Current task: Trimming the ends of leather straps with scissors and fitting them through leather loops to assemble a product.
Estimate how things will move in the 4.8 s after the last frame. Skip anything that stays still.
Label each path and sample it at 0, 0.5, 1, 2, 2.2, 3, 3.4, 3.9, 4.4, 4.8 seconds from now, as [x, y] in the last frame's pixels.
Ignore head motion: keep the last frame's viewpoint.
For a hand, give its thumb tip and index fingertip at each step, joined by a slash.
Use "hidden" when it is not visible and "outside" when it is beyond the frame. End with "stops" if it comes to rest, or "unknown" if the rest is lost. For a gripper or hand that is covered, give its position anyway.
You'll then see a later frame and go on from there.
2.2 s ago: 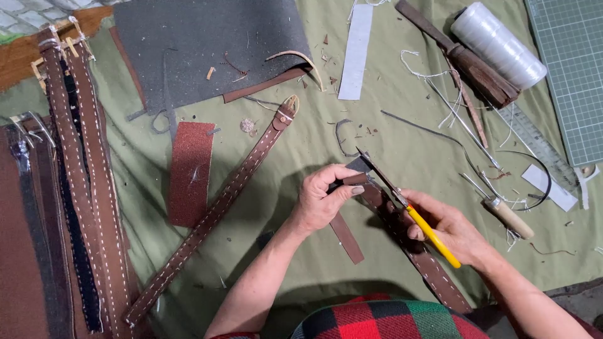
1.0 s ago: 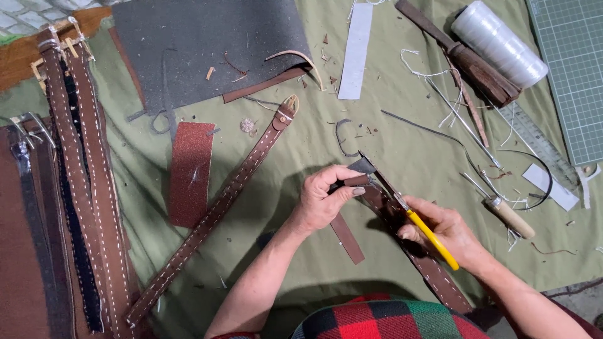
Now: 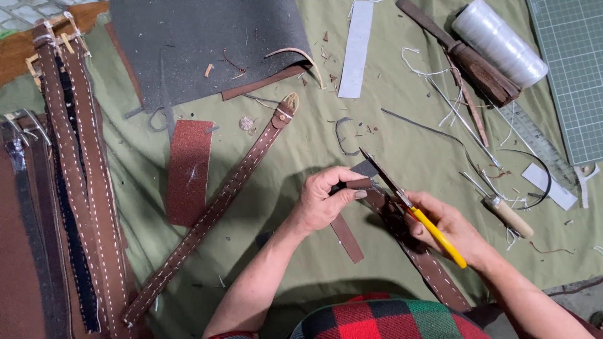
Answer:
scissors with yellow and red handles: [411, 206] [422, 198] [444, 145] stops
brown leather strap with white stitching: [414, 249] [413, 247] [414, 252] [419, 282] [420, 271] [426, 269] stops
narrow brown leather strip with grey back: [353, 183] [351, 182] [351, 179] [347, 204] [335, 203] [341, 204] stops
left hand: [370, 195]/[368, 181] [364, 193]/[363, 178] [359, 189]/[358, 179] [368, 206]/[366, 194] [348, 202]/[359, 186] [352, 203]/[360, 185] [350, 206]/[358, 189] [362, 206]/[360, 196] stops
right hand: [415, 228]/[399, 200] [413, 224]/[409, 201] [450, 165]/[458, 145] [369, 210]/[372, 200] [380, 197]/[380, 193] [372, 210]/[376, 202] [372, 214]/[375, 204] [369, 211]/[373, 199] [366, 208]/[371, 196] [369, 205]/[373, 195]

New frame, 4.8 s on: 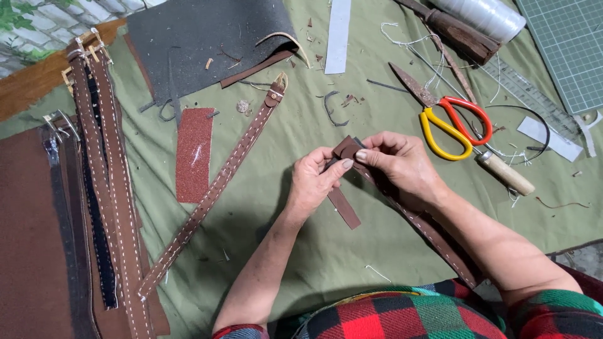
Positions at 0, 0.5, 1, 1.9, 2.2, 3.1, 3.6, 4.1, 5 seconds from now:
narrow brown leather strip with grey back: [329, 164] [338, 164] [334, 181] [345, 197] [342, 197] [358, 189] [393, 165] [362, 125] [350, 133]
left hand: [351, 160]/[345, 155] [343, 170]/[337, 168] [346, 162]/[343, 164] [341, 173]/[341, 163] [341, 162]/[326, 157] [341, 166]/[339, 151] [342, 171]/[340, 155] [344, 171]/[343, 155] [348, 168]/[346, 152]
right hand: [353, 158]/[357, 149] [362, 150]/[366, 143] [360, 155]/[365, 149] [357, 160]/[359, 153] [354, 164]/[356, 157] [348, 176]/[347, 160] [361, 148]/[364, 165] [344, 144]/[358, 168] [359, 150]/[361, 168]

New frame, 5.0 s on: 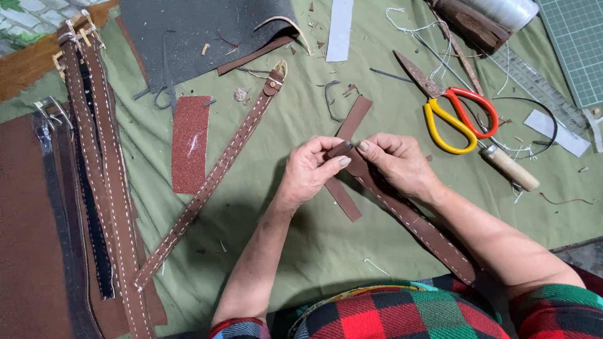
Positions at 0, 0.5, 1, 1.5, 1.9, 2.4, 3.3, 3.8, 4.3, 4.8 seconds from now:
brown leather strap with white stitching: [407, 214] [406, 215] [408, 214] [408, 214] [407, 214] [406, 215] [399, 217] [389, 202] [383, 195] [383, 193]
narrow brown leather strip with grey back: [351, 123] [349, 125] [349, 125] [346, 129] [324, 160] [324, 162] [324, 159] [319, 149] stops
left hand: [349, 160]/[347, 143] [345, 161]/[344, 139] [345, 163]/[339, 140] [349, 167]/[339, 141] [346, 159]/[333, 156] [348, 154]/[340, 154] [346, 151]/[337, 157] [340, 141]/[332, 147] stops
right hand: [361, 141]/[362, 160] [349, 165]/[351, 155] [349, 155]/[351, 149] [350, 156]/[352, 149] [349, 152]/[351, 146] [347, 154]/[350, 146] [351, 154]/[343, 132] [342, 146]/[339, 120] [345, 145]/[342, 125] [340, 141]/[336, 124]

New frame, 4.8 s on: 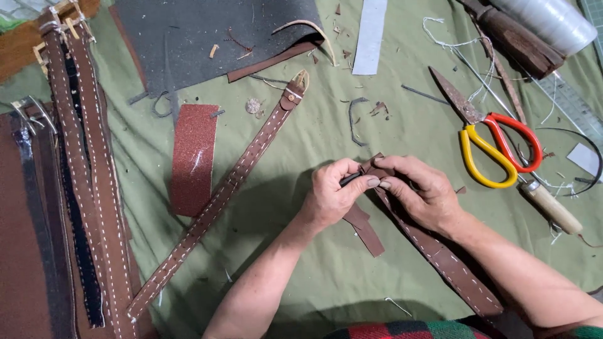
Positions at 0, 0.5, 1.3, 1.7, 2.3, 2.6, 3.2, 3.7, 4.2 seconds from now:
right hand: [378, 179]/[375, 159] [379, 178]/[374, 157] [379, 181]/[378, 155] [391, 189]/[388, 173] [391, 186]/[388, 183] [396, 186]/[392, 185] [399, 186]/[393, 187] [401, 186]/[395, 154] [379, 188]/[379, 179]

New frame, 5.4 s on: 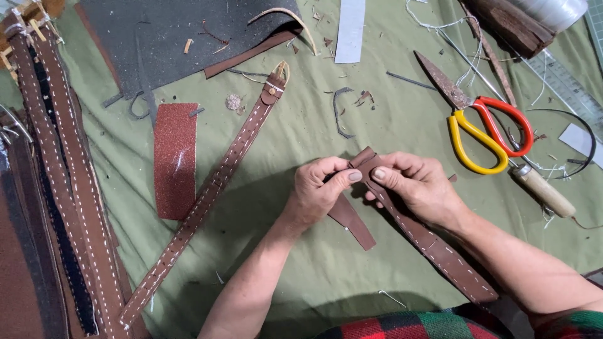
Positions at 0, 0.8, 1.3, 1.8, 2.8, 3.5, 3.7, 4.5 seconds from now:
right hand: [370, 173]/[364, 168] [368, 171]/[365, 166] [381, 160]/[369, 153] [368, 172]/[366, 169] [390, 152]/[379, 169] [382, 155]/[372, 164] [392, 141]/[381, 146] [373, 165]/[369, 155]

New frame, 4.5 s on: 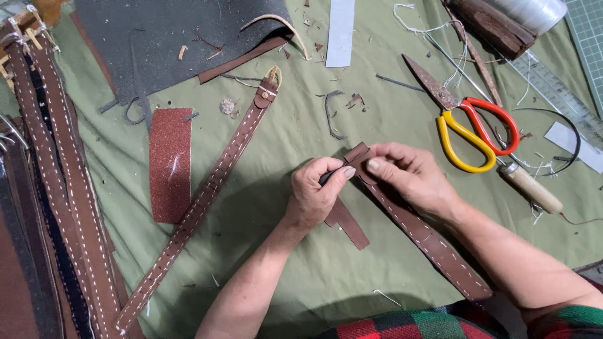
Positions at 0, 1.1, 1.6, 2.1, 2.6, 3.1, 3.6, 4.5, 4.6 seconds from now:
brown leather strap with white stitching: [417, 228] [419, 229] [420, 230] [421, 230] [420, 231] [430, 244] [438, 250] [437, 271] [437, 277]
narrow brown leather strip with grey back: [326, 177] [330, 178] [330, 178] [329, 179] [328, 179] [324, 214] [334, 206] [339, 226] [340, 232]
left hand: [349, 167]/[344, 171] [346, 173]/[346, 172] [345, 174]/[346, 172] [345, 174]/[345, 173] [345, 176]/[346, 174] [359, 178]/[349, 151] [368, 177]/[365, 165] [371, 201]/[367, 188] [373, 207]/[369, 193]
right hand: [363, 168]/[359, 157] [364, 170]/[365, 169] [363, 168]/[363, 168] [363, 168]/[364, 166] [363, 169]/[364, 167] [363, 180]/[362, 177] [366, 192]/[368, 191] [467, 148]/[466, 129] [472, 159]/[476, 133]

